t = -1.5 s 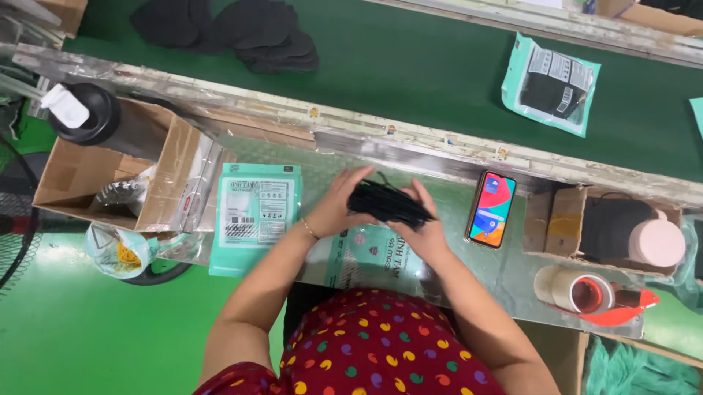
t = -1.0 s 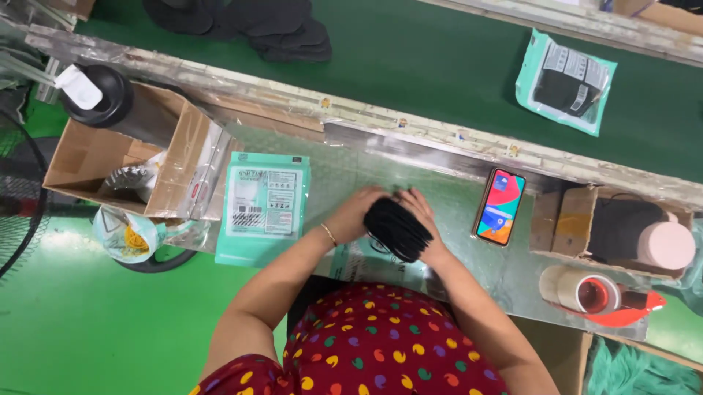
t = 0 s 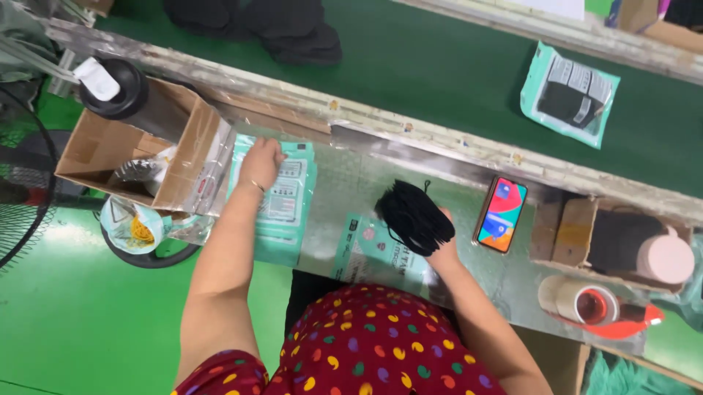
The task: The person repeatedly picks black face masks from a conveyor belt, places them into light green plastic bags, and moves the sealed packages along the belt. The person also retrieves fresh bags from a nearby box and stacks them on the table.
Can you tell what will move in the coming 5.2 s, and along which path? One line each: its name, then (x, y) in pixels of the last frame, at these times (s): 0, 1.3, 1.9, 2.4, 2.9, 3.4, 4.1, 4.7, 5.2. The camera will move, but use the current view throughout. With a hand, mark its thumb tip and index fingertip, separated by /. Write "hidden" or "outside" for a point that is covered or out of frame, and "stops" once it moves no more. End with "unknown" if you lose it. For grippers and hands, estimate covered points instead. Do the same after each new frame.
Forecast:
stack of black face masks: (415, 217) (369, 239) (369, 242) (370, 228) (652, 125) stops
light green plastic bag: (275, 192) (362, 237) (373, 239) (372, 225) (644, 127) stops
stack of black face masks: (291, 29) (291, 29) (291, 29) (291, 29) (291, 29) (294, 24) (404, 205) (415, 210) (412, 209)
light green plastic bag: hidden (282, 193) (282, 193) (282, 193) (282, 193) (282, 193) (282, 193) (282, 193) (306, 173)
left hand: (285, 156)/(277, 154) (392, 207)/(391, 207) (391, 215)/(389, 209) (383, 205)/(372, 196) (337, 116)/(326, 87) (301, 60)/(297, 52) (391, 232)/(390, 171) (298, 167)/(299, 161) (330, 173)/(326, 166)
right hand: (415, 225)/(418, 212) (384, 245)/(376, 236) (394, 222)/(394, 218) (396, 223)/(405, 220) (438, 196)/(446, 182) (402, 221)/(404, 210) (394, 233)/(434, 185) (404, 224)/(403, 209) (400, 237)/(399, 219)

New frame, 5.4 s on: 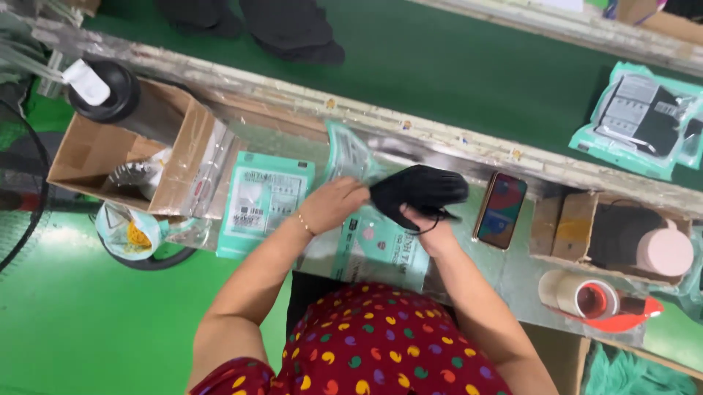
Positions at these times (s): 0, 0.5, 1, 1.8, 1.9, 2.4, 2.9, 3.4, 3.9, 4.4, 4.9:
stack of black face masks: (418, 193) (396, 211) (367, 239) (366, 235) (361, 236) (474, 132) (656, 97) stops
light green plastic bag: (351, 167) (352, 223) (361, 236) (366, 232) (362, 233) (472, 134) (654, 91) stops
stack of black face masks: (290, 29) (290, 29) (290, 29) (290, 29) (290, 29) (290, 29) (287, 16) (419, 200) (404, 206) (404, 218) (406, 211)
light green plastic bag: (266, 203) (266, 203) (266, 203) (266, 203) (266, 203) (266, 203) (266, 203) (266, 203) (266, 203) (271, 202) (308, 186)
left hand: (358, 208)/(366, 195) (365, 192)/(361, 190) (393, 214)/(392, 218) (379, 209)/(376, 200) (380, 214)/(375, 203) (323, 125)/(313, 105) (305, 54)/(290, 31) (388, 213)/(415, 203) (382, 219)/(382, 170) (279, 164)/(275, 156) (340, 190)/(342, 175)
right hand: (406, 208)/(404, 200) (385, 235)/(382, 217) (371, 252)/(366, 238) (391, 222)/(391, 216) (387, 225)/(387, 221) (458, 186)/(451, 183) (397, 216)/(403, 198) (422, 205)/(419, 182) (394, 229)/(408, 190) (407, 226)/(407, 206) (392, 233)/(393, 212)

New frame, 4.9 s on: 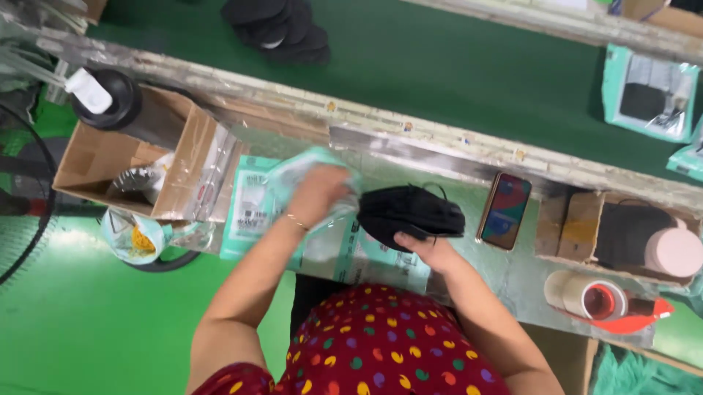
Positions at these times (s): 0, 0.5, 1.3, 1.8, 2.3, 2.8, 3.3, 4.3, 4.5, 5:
stack of black face masks: (411, 216) (419, 206) (364, 231) (373, 241) (382, 211) (548, 73) stops
light green plastic bag: (313, 189) (366, 205) (361, 225) (373, 238) (379, 212) (547, 67) stops
stack of black face masks: (275, 27) (275, 27) (275, 27) (275, 27) (275, 27) (292, 17) (390, 125) (414, 217) (403, 221) (421, 210)
light green plastic bag: (260, 208) (260, 208) (260, 208) (260, 208) (260, 208) (260, 208) (260, 208) (260, 208) (275, 205) (349, 173)
left hand: (345, 193)/(347, 178) (380, 205)/(377, 171) (376, 185)/(370, 187) (388, 213)/(385, 206) (364, 171)/(359, 164) (332, 72)/outside (373, 163)/(385, 152) (321, 195)/(328, 186) (289, 171)/(278, 163) (365, 208)/(374, 198)
right hand: (396, 237)/(398, 216) (398, 222)/(397, 207) (391, 231)/(394, 239) (396, 226)/(393, 219) (413, 220)/(413, 219) (401, 222)/(410, 201) (406, 212)/(442, 181) (412, 218)/(399, 200) (405, 229)/(408, 203) (399, 233)/(400, 219)

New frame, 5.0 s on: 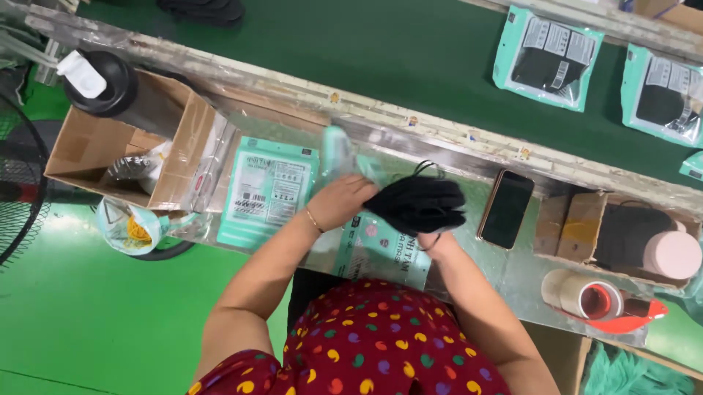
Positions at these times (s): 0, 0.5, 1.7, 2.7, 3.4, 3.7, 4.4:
stack of black face masks: (417, 204) (417, 200) (366, 231) (378, 244) (371, 218) (549, 86) (549, 86)
light green plastic bag: (346, 168) (355, 197) (357, 234) (384, 243) (375, 216) (549, 79) (549, 79)
stack of black face masks: (201, 10) (201, 10) (201, 10) (201, 10) (201, 10) (201, 10) (413, 136)
left hand: (362, 203)/(370, 193) (373, 190)/(368, 171) (378, 191)/(374, 193) (388, 216)/(383, 211) (364, 181)/(356, 177) (318, 79)/(294, 45) (379, 172)/(394, 161)
right hand: (395, 227)/(396, 213) (393, 221)/(399, 203) (392, 235)/(385, 222) (393, 220)/(393, 217) (405, 220)/(410, 219) (456, 196)/(454, 185) (414, 198)/(453, 168)

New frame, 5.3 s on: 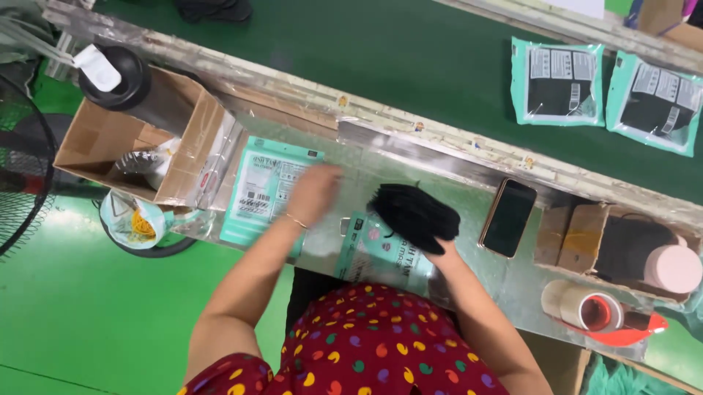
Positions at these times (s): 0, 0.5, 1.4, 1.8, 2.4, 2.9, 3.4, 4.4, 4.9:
stack of black face masks: (415, 216) (411, 222) (444, 200) (413, 214) (377, 236) (376, 244) (379, 234) (558, 93) (558, 93)
light green plastic bag: (271, 192) (292, 189) (374, 184) (367, 211) (374, 228) (381, 241) (382, 232) (553, 90) (553, 90)
stack of black face masks: (214, 9) (214, 9) (214, 9) (214, 9) (214, 9) (214, 9) (214, 9) (302, 7) (431, 218)
left hand: (335, 184)/(339, 173) (308, 165)/(303, 159) (382, 224)/(389, 212) (387, 196)/(384, 189) (398, 203)/(396, 202) (398, 215)/(393, 210) (394, 207)/(385, 201) (306, 41)/(305, 35) (391, 225)/(402, 179)
right hand: (412, 224)/(412, 201) (409, 235)/(413, 217) (424, 210)/(428, 198) (399, 233)/(398, 215) (386, 243)/(388, 239) (400, 222)/(400, 206) (403, 222)/(411, 220) (420, 213)/(423, 204) (418, 224)/(425, 199)

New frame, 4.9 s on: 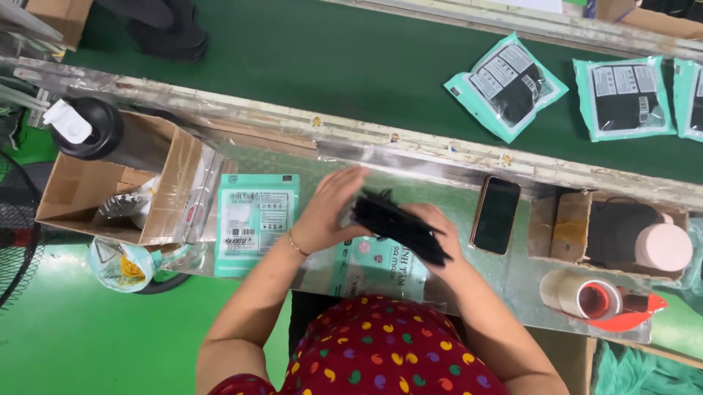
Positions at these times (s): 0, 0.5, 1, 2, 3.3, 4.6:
stack of black face masks: (400, 227) (393, 215) (399, 217) (391, 221) (470, 229) (416, 240)
light green plastic bag: (257, 223) (257, 223) (255, 219) (350, 184) (376, 203) (418, 262)
left hand: (372, 234)/(374, 188) (376, 254)/(370, 183) (272, 180)/(267, 171) (353, 232)/(357, 204) (395, 204)/(400, 189) (404, 217)/(404, 213)
right hand: (402, 228)/(404, 204) (387, 252)/(429, 194) (401, 231)/(400, 213) (386, 235)/(384, 228) (457, 244)/(456, 225) (398, 256)/(401, 242)

